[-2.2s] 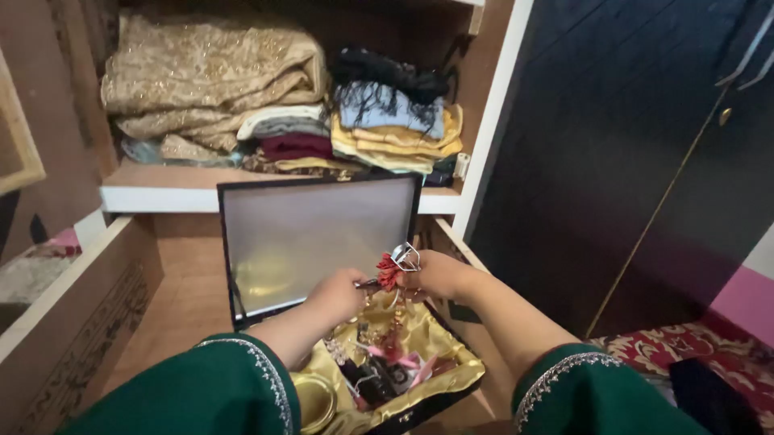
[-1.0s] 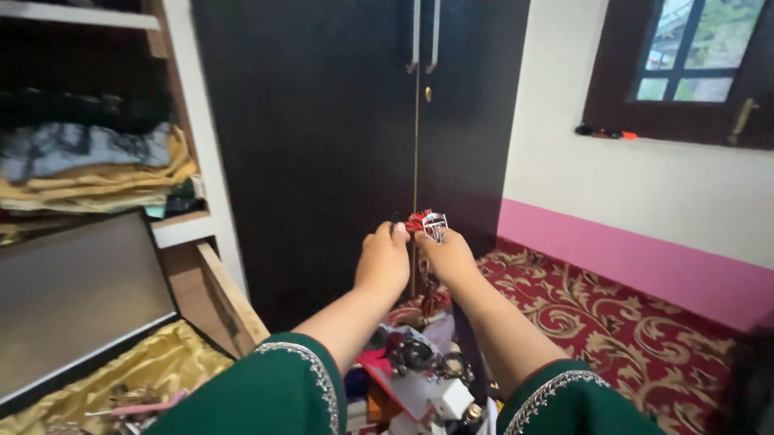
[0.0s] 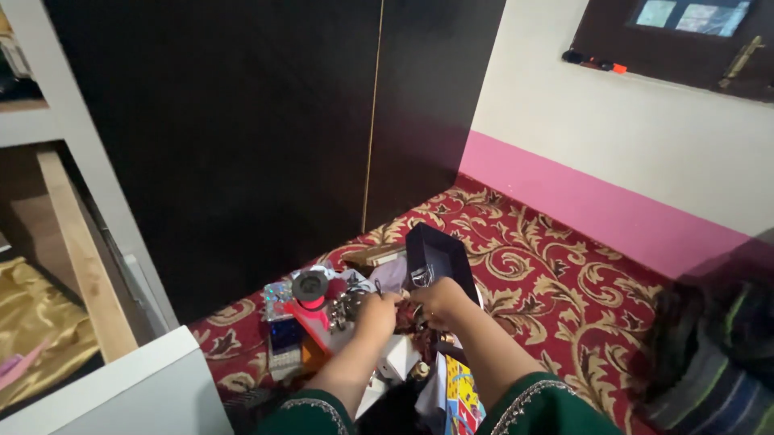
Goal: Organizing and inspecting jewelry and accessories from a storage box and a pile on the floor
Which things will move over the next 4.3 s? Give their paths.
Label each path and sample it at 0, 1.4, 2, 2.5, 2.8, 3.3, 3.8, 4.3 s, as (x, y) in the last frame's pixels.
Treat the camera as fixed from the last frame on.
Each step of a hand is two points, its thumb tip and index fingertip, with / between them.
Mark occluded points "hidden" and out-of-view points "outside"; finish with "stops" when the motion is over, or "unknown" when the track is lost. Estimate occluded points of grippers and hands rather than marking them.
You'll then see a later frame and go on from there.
bunch of red flower and silver accessories: (412, 296) (422, 331) hidden hidden hidden hidden hidden hidden
left hand: (391, 291)/(399, 300) (387, 308)/(384, 272) (285, 210)/(307, 183) outside outside outside outside outside
right hand: (410, 299)/(417, 306) (408, 294)/(407, 277) (325, 178)/(325, 180) outside/(19, 185) outside outside outside outside

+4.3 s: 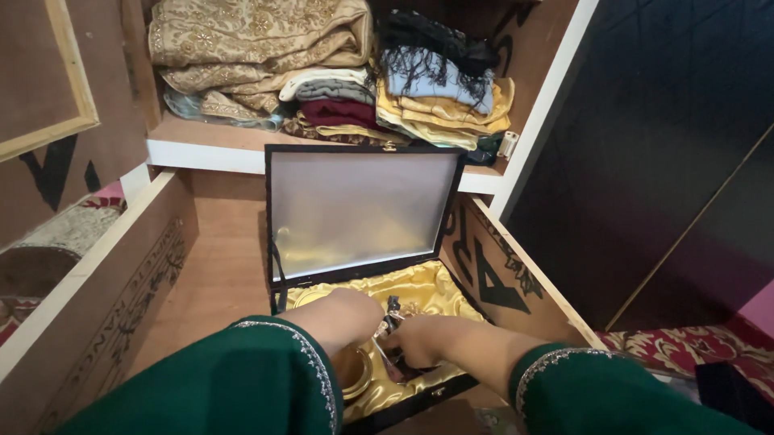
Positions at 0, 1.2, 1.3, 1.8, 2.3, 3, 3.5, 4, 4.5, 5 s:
glossy black cosmetic tube: hidden (411, 275) (410, 292) (411, 327) (413, 328) (420, 321) (411, 282) (399, 275) (403, 289) (431, 246)
slim pink makeup applicator: (423, 319) (423, 319) (423, 319) hidden hidden hidden (406, 303) (396, 299) (400, 311) (429, 271)
thin black cosmetic stick: hidden (414, 355) (414, 355) (414, 355) (414, 355) (414, 355) (414, 355) (414, 355) (414, 355) (464, 307)
left hand: (365, 320)/(362, 322) (366, 342)/(364, 335) (367, 341)/(365, 336) (371, 336)/(369, 343) (383, 327)/(380, 336) (380, 334)/(376, 347) (378, 307)/(380, 312) (376, 310)/(381, 303) (378, 334)/(383, 320) (374, 357)/(375, 360)
right hand: (411, 363)/(380, 350) (419, 299)/(421, 285) (423, 310)/(426, 301) (430, 339)/(429, 335) (430, 352)/(426, 336) (452, 354)/(450, 341) (433, 317)/(418, 293) (411, 312)/(402, 291) (422, 316)/(414, 305) (463, 277)/(457, 257)

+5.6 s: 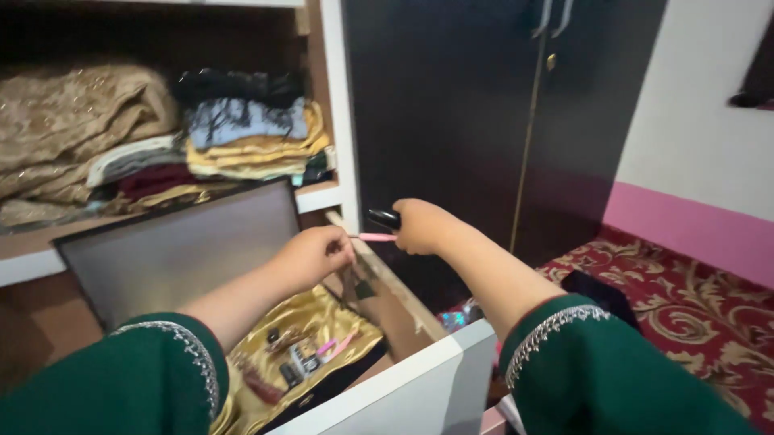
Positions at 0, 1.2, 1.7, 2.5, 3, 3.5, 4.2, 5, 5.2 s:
glossy black cosmetic tube: (385, 219) (639, 337) (578, 330) hidden hidden hidden hidden hidden hidden
slim pink makeup applicator: (376, 237) (622, 348) hidden hidden hidden hidden hidden hidden hidden
thin black cosmetic stick: (333, 248) (594, 338) (551, 330) hidden hidden hidden hidden hidden hidden
small black and gold packet: (306, 359) (306, 359) (306, 359) (306, 359) (306, 359) (306, 359) (306, 359) (312, 374) (313, 378)
left hand: (354, 257)/(349, 256) (590, 355)/(586, 360) (560, 339)/(542, 333) (573, 308)/(553, 301) (521, 204)/(498, 199) (347, 212)/(337, 213) (266, 410)/(278, 373) (286, 417)/(296, 404) (281, 424)/(294, 402)
right hand: (399, 242)/(393, 227) (654, 368)/(649, 360) (594, 368)/(590, 354) (576, 326)/(573, 318) (513, 274)/(507, 264) (353, 264)/(349, 249) (295, 346)/(278, 358) (308, 384)/(294, 379) (305, 390)/(287, 377)

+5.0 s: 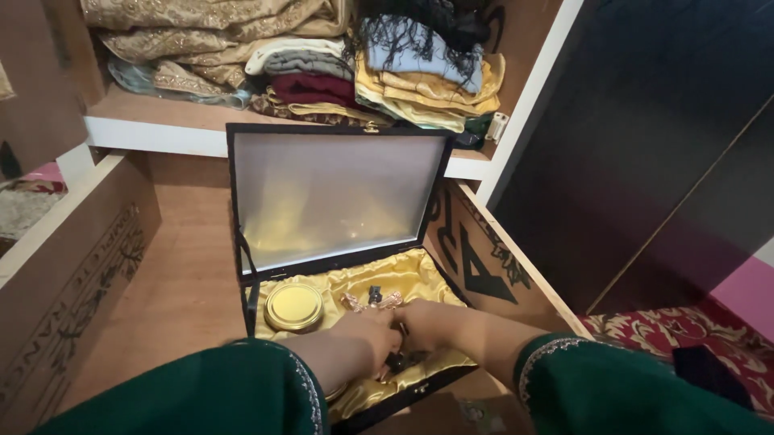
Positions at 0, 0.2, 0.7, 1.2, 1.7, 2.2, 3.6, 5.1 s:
small black and gold packet: (417, 332) (417, 337) (419, 351) (441, 322) (439, 313) (446, 311) (446, 315) (494, 234)
reddish pink cosmetic tube: (386, 355) (386, 355) (386, 355) (386, 355) (386, 355) (386, 355) (395, 357) (466, 215)
small dark bottle with silver cap: hidden hidden hidden (408, 370) (398, 342) (407, 340) stops
left hand: (386, 366)/(392, 356) (380, 371)/(390, 354) (379, 371)/(391, 355) (380, 378)/(423, 368) (397, 312)/(390, 318) (407, 334)/(406, 320) (392, 370)/(394, 342) (476, 211)/(445, 181)
right hand: (407, 342)/(388, 330) (406, 347)/(386, 326) (413, 336)/(388, 319) (434, 304)/(405, 292) (407, 291)/(402, 283) (412, 293)/(404, 288) (412, 297)/(400, 299) (492, 217)/(483, 227)

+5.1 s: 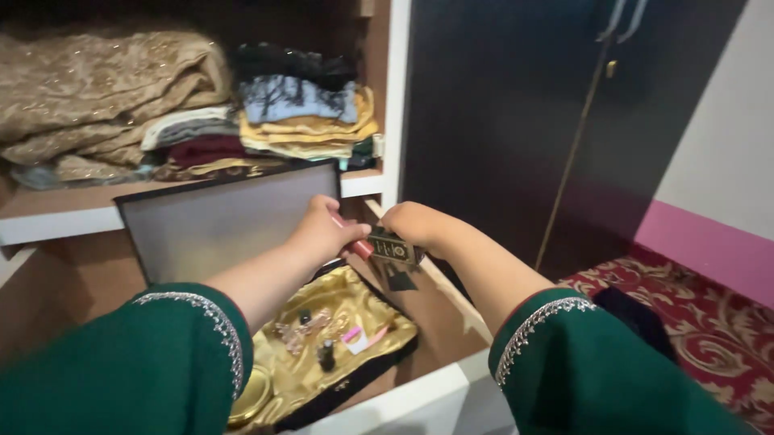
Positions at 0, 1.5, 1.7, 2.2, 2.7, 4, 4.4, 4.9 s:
embroidered jewelry box with gold satin lining: (266, 278) (266, 278) (266, 278) (266, 278) (266, 278) (266, 278) (266, 278) (290, 340)
reddish pink cosmetic tube: (353, 239) (619, 355) (626, 363) (620, 370) hidden hidden hidden hidden
left hand: (369, 233)/(340, 212) (625, 358)/(608, 333) (618, 366)/(604, 340) (606, 370)/(602, 340) (616, 356)/(612, 331) (338, 209)/(346, 208) (302, 241)/(310, 241) (313, 370)/(306, 318)
right hand: (385, 234)/(383, 245) (638, 348)/(641, 354) (635, 368)/(643, 373) (638, 409)/(623, 375) (620, 351)/(613, 346) (353, 257)/(353, 261) (320, 278)/(316, 271) (314, 314)/(317, 317)

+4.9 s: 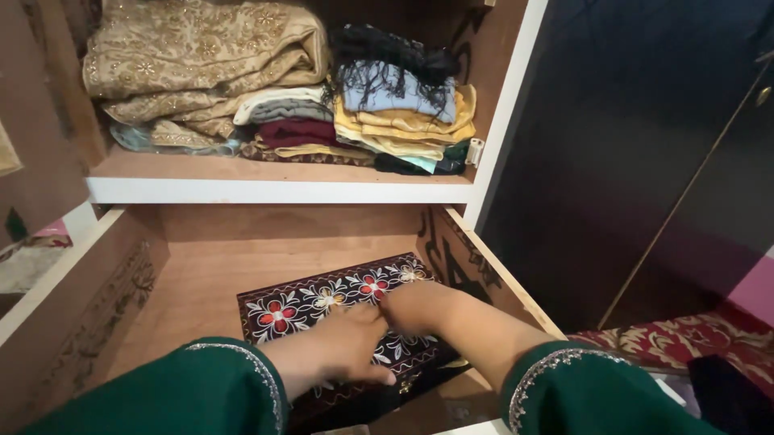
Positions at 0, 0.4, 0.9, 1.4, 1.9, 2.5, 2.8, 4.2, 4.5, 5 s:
embroidered jewelry box with gold satin lining: (345, 332) (348, 350) (354, 361) (358, 348) (346, 317) (335, 308) stops
rose gold ornate jewelry piece: hidden hidden hidden (367, 349) (367, 349) (367, 349) (367, 349) (380, 316) (387, 307) (403, 310)
left hand: (396, 381)/(387, 321) outside/(392, 350) (408, 376)/(417, 320) (382, 292)/(385, 287) (294, 282)/(304, 255) (340, 304)/(343, 293) (360, 267)/(358, 274) (385, 315)/(377, 313) (383, 323)/(383, 311) (384, 380)/(407, 364)
right hand: (398, 318)/(397, 321) (396, 344)/(404, 341) (420, 295)/(420, 270) (428, 242)/(441, 240) (417, 265)/(427, 258) (418, 349)/(417, 338) (405, 296)/(398, 285) (386, 314)/(383, 299) (395, 298)/(400, 290) (393, 300)/(413, 301)

